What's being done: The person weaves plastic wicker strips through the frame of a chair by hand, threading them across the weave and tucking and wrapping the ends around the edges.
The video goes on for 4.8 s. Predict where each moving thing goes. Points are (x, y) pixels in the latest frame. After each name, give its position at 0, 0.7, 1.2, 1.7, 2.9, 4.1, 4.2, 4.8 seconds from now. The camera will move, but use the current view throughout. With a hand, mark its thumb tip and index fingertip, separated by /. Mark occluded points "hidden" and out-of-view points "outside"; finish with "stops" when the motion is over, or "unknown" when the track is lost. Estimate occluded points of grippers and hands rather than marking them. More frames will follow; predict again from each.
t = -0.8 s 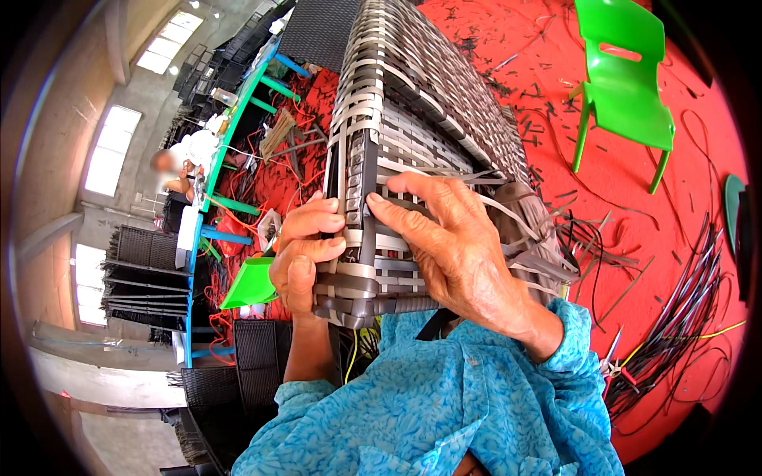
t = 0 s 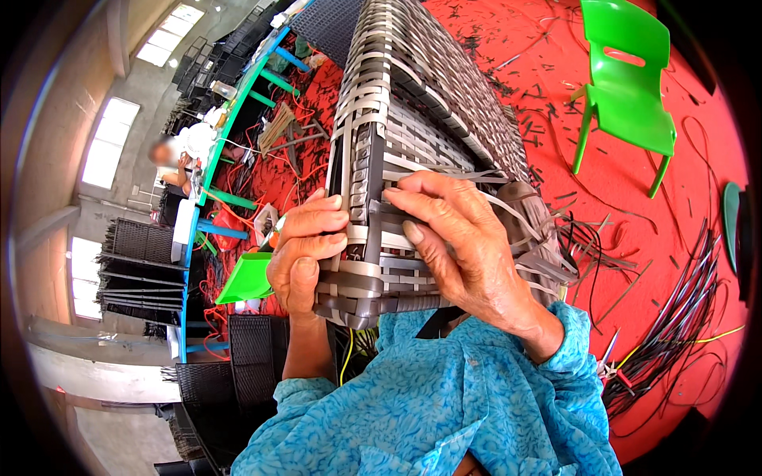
woven wicker chair frame: (414, 145) (404, 177) (391, 185) (373, 182) (367, 182) (395, 179) (379, 181) (384, 170)
dark brown plastic wicker strip: (383, 212) (372, 273) (363, 269) (368, 261) (387, 266) (416, 252) (400, 249) (389, 240)
left hand: (303, 268)/(341, 244) (362, 351)/(351, 248) (340, 283)/(334, 243) (327, 266)/(337, 231) (363, 285)/(351, 224) (398, 278)/(390, 252) (375, 274)/(377, 251) (342, 229)/(338, 217)
right hand: (411, 230)/(395, 198) (403, 292)/(397, 258) (399, 292)/(389, 259) (410, 280)/(401, 242) (435, 279)/(424, 239) (447, 269)/(436, 229) (446, 259)/(427, 228) (463, 253)/(449, 232)

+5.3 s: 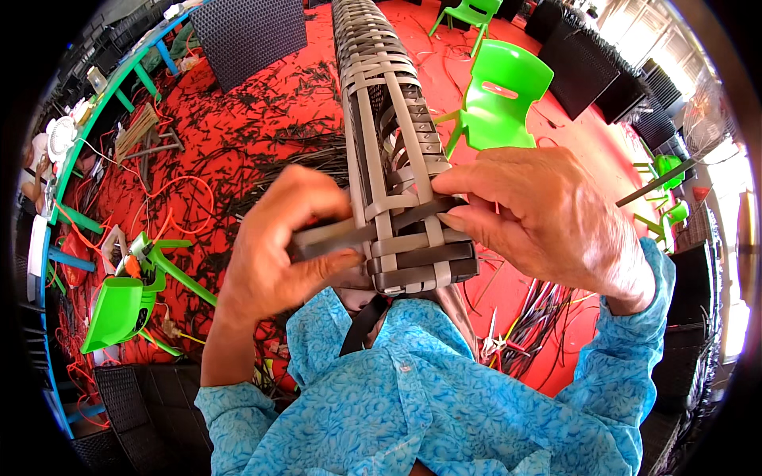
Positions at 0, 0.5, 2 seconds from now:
woven wicker chair frame: (391, 137) (404, 116) (454, 62)
dark brown plastic wicker strip: (407, 217) (473, 178) (497, 111)
left hand: (362, 256)/(341, 210) (409, 227)/(405, 162) (455, 195)/(453, 162)
right hand: (462, 215)/(452, 187) (520, 195)/(509, 179) (586, 61)/(520, 51)

